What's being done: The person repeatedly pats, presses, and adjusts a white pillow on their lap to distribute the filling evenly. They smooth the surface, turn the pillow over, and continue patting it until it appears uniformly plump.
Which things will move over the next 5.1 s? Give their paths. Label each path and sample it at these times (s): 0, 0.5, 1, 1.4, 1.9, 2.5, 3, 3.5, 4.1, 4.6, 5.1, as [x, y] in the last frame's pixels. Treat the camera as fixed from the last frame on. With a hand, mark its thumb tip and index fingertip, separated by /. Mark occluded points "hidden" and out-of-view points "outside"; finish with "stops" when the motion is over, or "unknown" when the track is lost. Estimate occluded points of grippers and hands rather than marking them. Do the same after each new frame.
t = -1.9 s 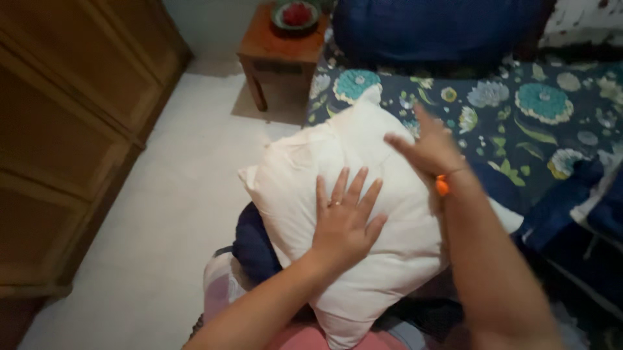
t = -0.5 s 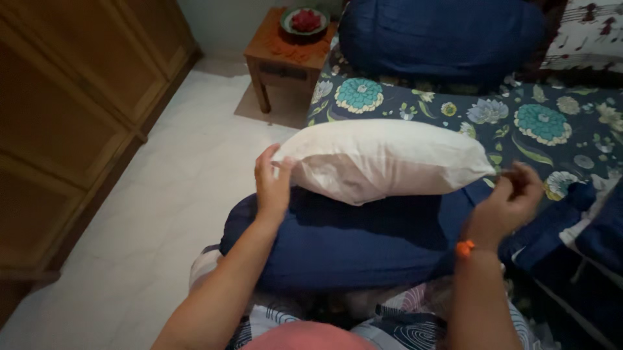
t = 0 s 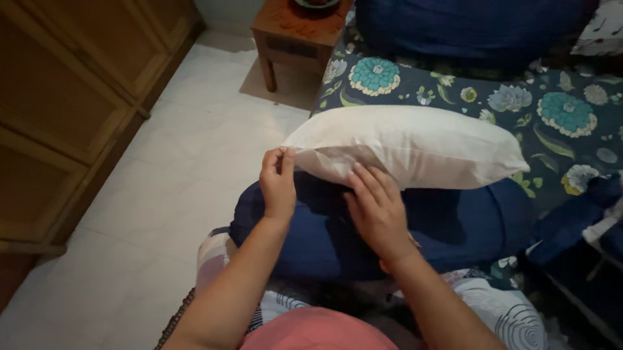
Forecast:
white square pillow: [404, 146] [395, 150] [402, 148] [410, 153] [412, 156] [410, 153] [413, 156] [412, 154] [410, 148] [407, 148] [404, 150]
left hand: [290, 151]/[290, 155] [290, 171]/[292, 172] [273, 158]/[286, 141] [302, 162]/[324, 151] [286, 159]/[322, 144] [296, 158]/[327, 146] [310, 165]/[333, 156] [298, 167]/[325, 150] [310, 175]/[324, 155] [304, 174]/[318, 149] [317, 178]/[326, 163]
right hand: [349, 194]/[351, 173] [319, 201]/[327, 175] [342, 182]/[349, 158] [330, 178]/[327, 167] [344, 189]/[339, 175] [346, 177]/[344, 166] [336, 185]/[329, 172] [377, 190]/[400, 158] [371, 165]/[373, 157] [371, 167]/[382, 135] [342, 176]/[339, 169]

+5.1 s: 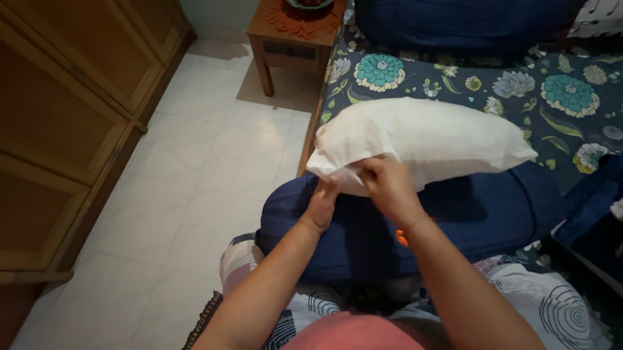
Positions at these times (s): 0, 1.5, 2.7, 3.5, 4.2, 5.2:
left hand: [334, 177]/[339, 161] [358, 184]/[335, 156] [360, 189]/[337, 165] [361, 191]/[343, 173] [357, 191]/[326, 163] [366, 178]/[371, 172]
right hand: [362, 172]/[357, 165] [366, 183]/[374, 158] [361, 179]/[365, 164] [348, 177]/[341, 178] [426, 174]/[421, 154] [393, 194]/[398, 184]

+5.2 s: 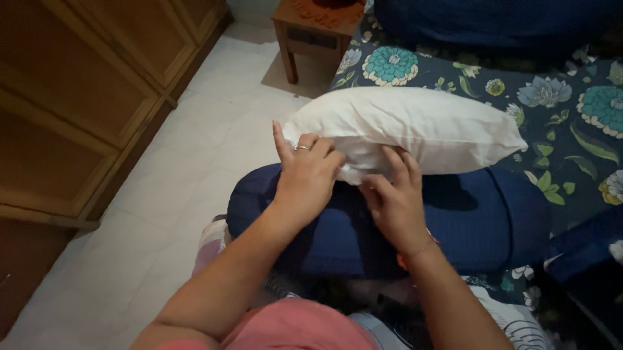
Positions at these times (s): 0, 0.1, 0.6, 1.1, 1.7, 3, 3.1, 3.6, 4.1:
left hand: [335, 168]/[340, 163] [340, 169]/[340, 169] [344, 175]/[358, 168] [360, 154]/[357, 130] [372, 135]/[364, 124] [372, 155]/[373, 162] [375, 160]/[374, 167] [380, 187]/[380, 178] [340, 181]/[342, 170]
right hand: [363, 188]/[367, 178] [370, 187]/[376, 180] [398, 178]/[418, 147] [406, 169]/[416, 136] [402, 171]/[413, 139] [392, 175]/[396, 159] [389, 174]/[401, 159] [402, 172]/[406, 155] [390, 166]/[397, 163]

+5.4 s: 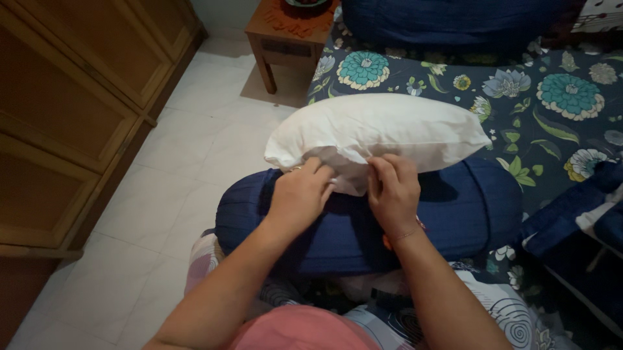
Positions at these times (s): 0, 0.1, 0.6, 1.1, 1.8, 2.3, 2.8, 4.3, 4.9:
white square pillow: [377, 138] [377, 138] [376, 135] [376, 137] [378, 134] [375, 135] [370, 134] [383, 129] [387, 129]
left hand: [333, 186]/[329, 178] [336, 186]/[332, 178] [342, 169]/[339, 164] [330, 174]/[327, 162] [332, 176]/[329, 168] [332, 158]/[329, 152] [338, 166]/[325, 162] [351, 158]/[342, 165] [355, 159]/[346, 166]
right hand: [372, 168]/[372, 160] [370, 168]/[370, 161] [363, 174]/[360, 164] [361, 173]/[363, 164] [363, 166]/[363, 161] [349, 169]/[354, 167] [340, 170]/[342, 168] [371, 163]/[380, 155] [372, 162]/[387, 155]

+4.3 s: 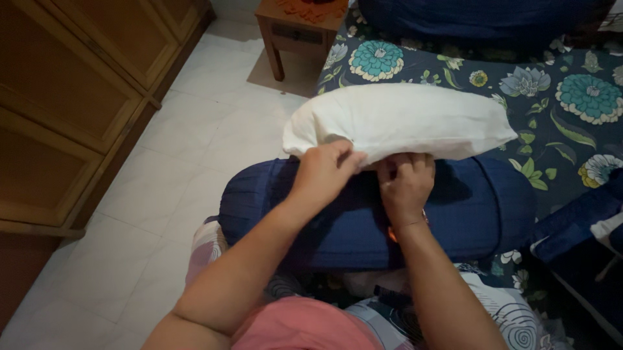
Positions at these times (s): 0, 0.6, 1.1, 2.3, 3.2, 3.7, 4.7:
white square pillow: [397, 124] [400, 125] [395, 119] [387, 157] [384, 149] [384, 148] [377, 154]
left hand: [362, 153]/[352, 160] [366, 155]/[356, 161] [358, 144]/[349, 152] [360, 232]/[361, 228] [371, 166]/[365, 134] [369, 161]/[362, 130] [340, 145]/[325, 124]
right hand: [382, 159]/[391, 151] [383, 159]/[399, 151] [383, 157]/[394, 155] [370, 138]/[378, 115] [380, 155]/[385, 130] [449, 145]/[460, 119] [444, 143]/[462, 137]

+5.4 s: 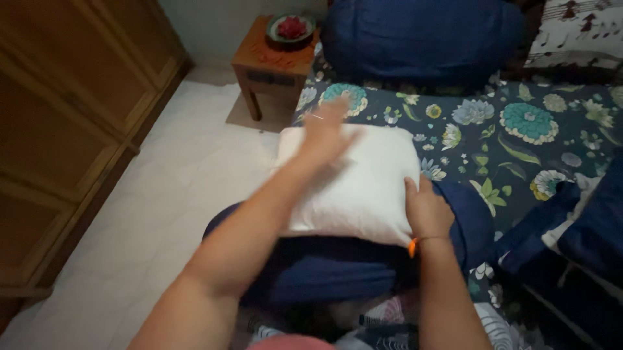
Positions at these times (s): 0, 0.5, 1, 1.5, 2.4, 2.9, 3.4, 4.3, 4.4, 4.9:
white square pillow: [350, 183] [343, 189] [336, 187] [338, 185] [373, 87] [357, 202] [360, 220] [356, 210] [357, 208] [361, 212]
left hand: [360, 131]/[348, 98] [352, 158]/[337, 145] [286, 159]/[273, 153] [365, 159]/[355, 141] [304, 152]/[288, 128] [364, 174]/[355, 143] [366, 200]/[361, 183] [261, 136]/[247, 120] [266, 130]/[251, 111] [281, 150]/[263, 145]
right hand: [408, 182]/[420, 178] [406, 177]/[416, 176] [411, 177]/[418, 179] [410, 178]/[430, 164] [405, 128]/[414, 94] [325, 274]/[311, 252] [380, 188]/[381, 166] [367, 213]/[375, 192] [366, 214]/[374, 192] [365, 218]/[371, 194]

